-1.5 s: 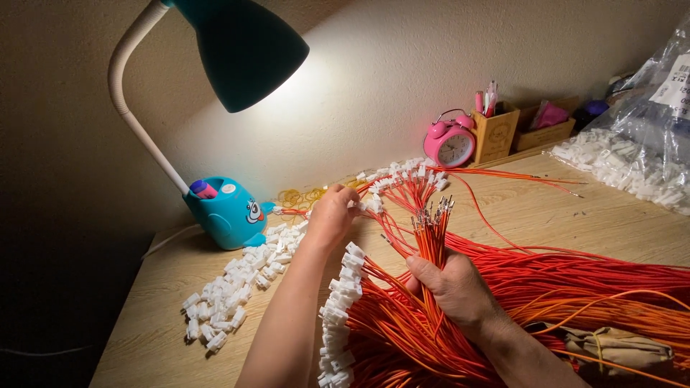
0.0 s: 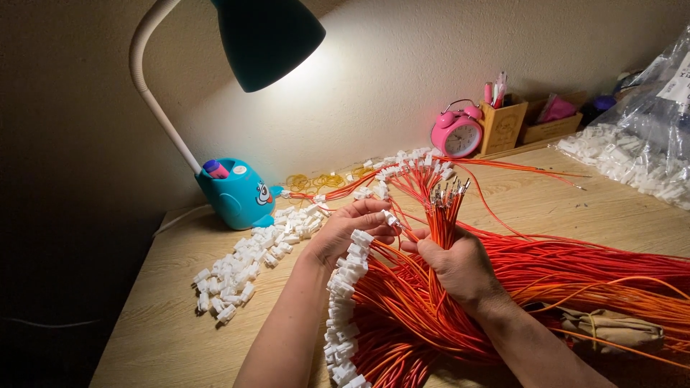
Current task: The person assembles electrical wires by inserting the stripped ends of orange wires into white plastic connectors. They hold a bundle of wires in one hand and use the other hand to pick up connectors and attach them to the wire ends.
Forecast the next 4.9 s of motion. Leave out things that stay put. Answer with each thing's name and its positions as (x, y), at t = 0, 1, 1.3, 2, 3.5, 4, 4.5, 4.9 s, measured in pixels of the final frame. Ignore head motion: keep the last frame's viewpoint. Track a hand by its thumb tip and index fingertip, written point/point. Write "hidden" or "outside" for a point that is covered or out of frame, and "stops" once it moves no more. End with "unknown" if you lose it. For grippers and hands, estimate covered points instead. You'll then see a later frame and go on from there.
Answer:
white connector on red wire: (390, 218) (394, 222) (393, 222) (397, 230) hidden hidden hidden hidden
left hand: (382, 216)/(386, 205) (387, 218)/(390, 207) (386, 218)/(389, 206) (391, 229)/(395, 217) (409, 219)/(412, 204) (402, 220)/(401, 204) (393, 214)/(392, 200) (367, 189)/(365, 183)
right hand: (417, 248)/(412, 250) (411, 249)/(409, 242) (415, 249)/(414, 244) (406, 243)/(411, 247) (404, 243)/(410, 254) (412, 243)/(421, 259) stops

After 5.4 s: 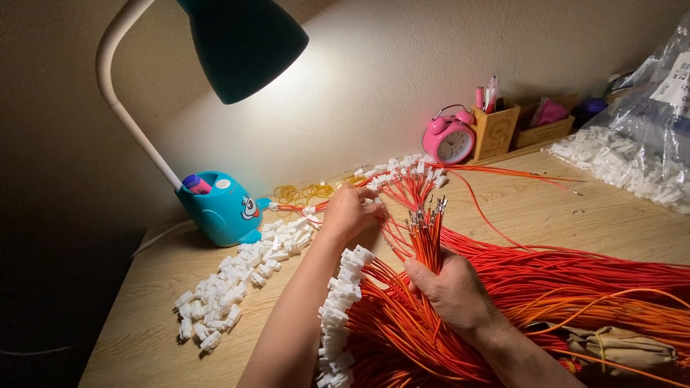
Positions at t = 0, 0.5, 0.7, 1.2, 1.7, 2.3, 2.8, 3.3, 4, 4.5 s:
white connector on red wire: (374, 203) (386, 236) (385, 232) (386, 234) (389, 240) (387, 239) (390, 239) (393, 243) hidden hidden
left hand: (386, 205)/(376, 198) (381, 222)/(381, 213) (381, 226)/(382, 217) (380, 228)/(381, 216) (386, 237)/(386, 225) (386, 238)/(386, 225) (386, 237)/(386, 226) (394, 244)/(392, 233) (387, 230)/(395, 222) (392, 235)/(393, 224)
right hand: (408, 262)/(412, 276) (409, 262)/(412, 284) (409, 261)/(414, 286) (405, 257)/(412, 283) (403, 259)/(412, 280) (405, 258)/(415, 279) (400, 259)/(416, 283) (391, 259)/(409, 283) (383, 263)/(393, 269) (379, 264)/(386, 266)

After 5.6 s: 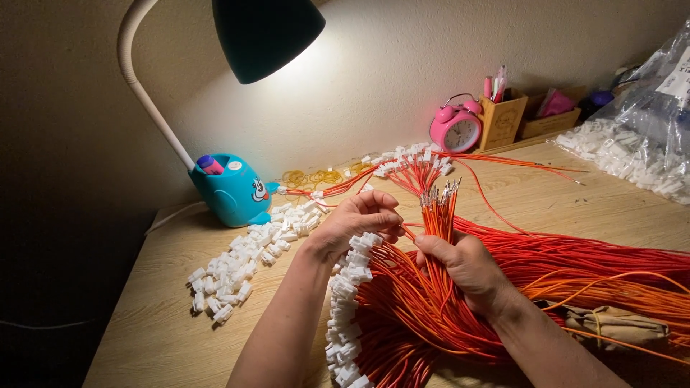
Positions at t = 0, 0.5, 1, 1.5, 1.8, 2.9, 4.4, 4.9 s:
bundle of orange wires: (439, 250) (437, 249) (439, 250) (437, 249) (436, 247) (433, 270) hidden hidden
white connector on red wire: hidden hidden hidden hidden hidden (350, 220) (364, 272) (365, 267)
left hand: (396, 219)/(394, 203) (396, 220)/(396, 203) (400, 224)/(400, 211) (402, 227)/(401, 220) (375, 215)/(374, 206) (367, 237)/(359, 216) (366, 279)/(369, 269) (367, 266)/(368, 264)
right hand: (417, 244)/(421, 265) (416, 243)/(422, 260) (416, 244)/(419, 263) (406, 243)/(418, 258) (412, 240)/(414, 252) (416, 270)/(407, 276) unknown

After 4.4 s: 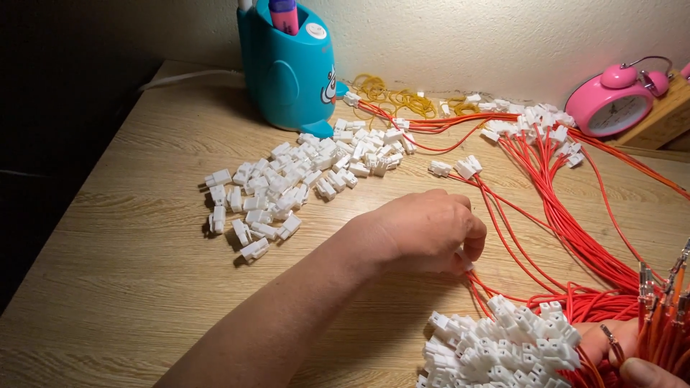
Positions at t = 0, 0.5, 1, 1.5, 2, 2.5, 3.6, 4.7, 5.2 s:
bundle of orange wires: hidden hidden outside outside (672, 357) (667, 349) (682, 352) (650, 343) (662, 355)
white connector on red wire: (464, 262) (474, 258) (532, 246) (627, 225) (593, 259) (596, 266) (617, 290) hidden hidden
left hand: (466, 272)/(472, 260) (481, 258)/(476, 254) (517, 259)/(560, 253) (641, 246)/(646, 234) (593, 264)/(606, 245) (597, 270)/(609, 247) (611, 298)/(622, 280) (634, 286)/(628, 277) (624, 284)/(620, 278)

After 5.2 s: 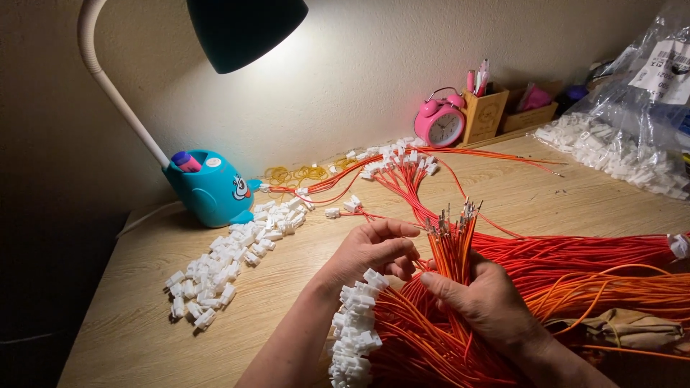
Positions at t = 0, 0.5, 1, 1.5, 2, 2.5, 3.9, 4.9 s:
bundle of orange wires: (455, 280) (486, 269) (451, 273) (450, 272) (457, 271) (455, 271) (464, 276) (460, 276)
white connector on red wire: (349, 206) (349, 206) (349, 206) (349, 206) (349, 206) (351, 204) (397, 246) (398, 245)
left hand: (410, 245)/(414, 242) (400, 234)/(397, 242) (399, 233)/(401, 246) (358, 218)/(361, 224) (347, 205)/(347, 196) (350, 206)/(345, 202) (391, 246)/(396, 235) (395, 248)/(401, 230)
right hand: (424, 277)/(427, 269) (459, 250)/(455, 279) (424, 273)/(426, 275) (425, 268)/(442, 287) (431, 267)/(434, 278) (431, 269)/(434, 278) (438, 270)/(423, 275) (433, 272)/(422, 280)

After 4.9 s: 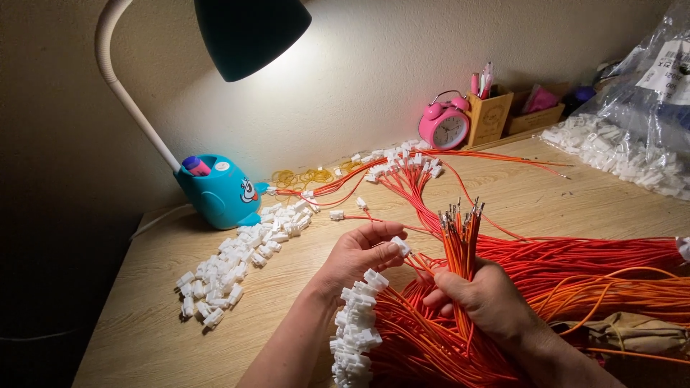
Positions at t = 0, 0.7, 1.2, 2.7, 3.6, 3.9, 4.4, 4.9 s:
bundle of orange wires: (461, 276) (459, 276) (446, 276) (460, 275) (456, 274) (455, 271) (454, 270) (465, 269)
left hand: (397, 248)/(403, 231) (400, 258)/(402, 243) (396, 234)/(409, 223) (396, 243)/(396, 243) (399, 243)/(392, 250) (335, 208)/(338, 204) (361, 200)/(361, 204) (371, 203)/(369, 200)
right hand: (434, 272)/(424, 281) (433, 269)/(421, 276) (421, 278)/(412, 277) (433, 268)/(442, 291) (431, 270)/(439, 289) (434, 268)/(441, 293) (433, 267)/(441, 291) (439, 264)/(450, 291)

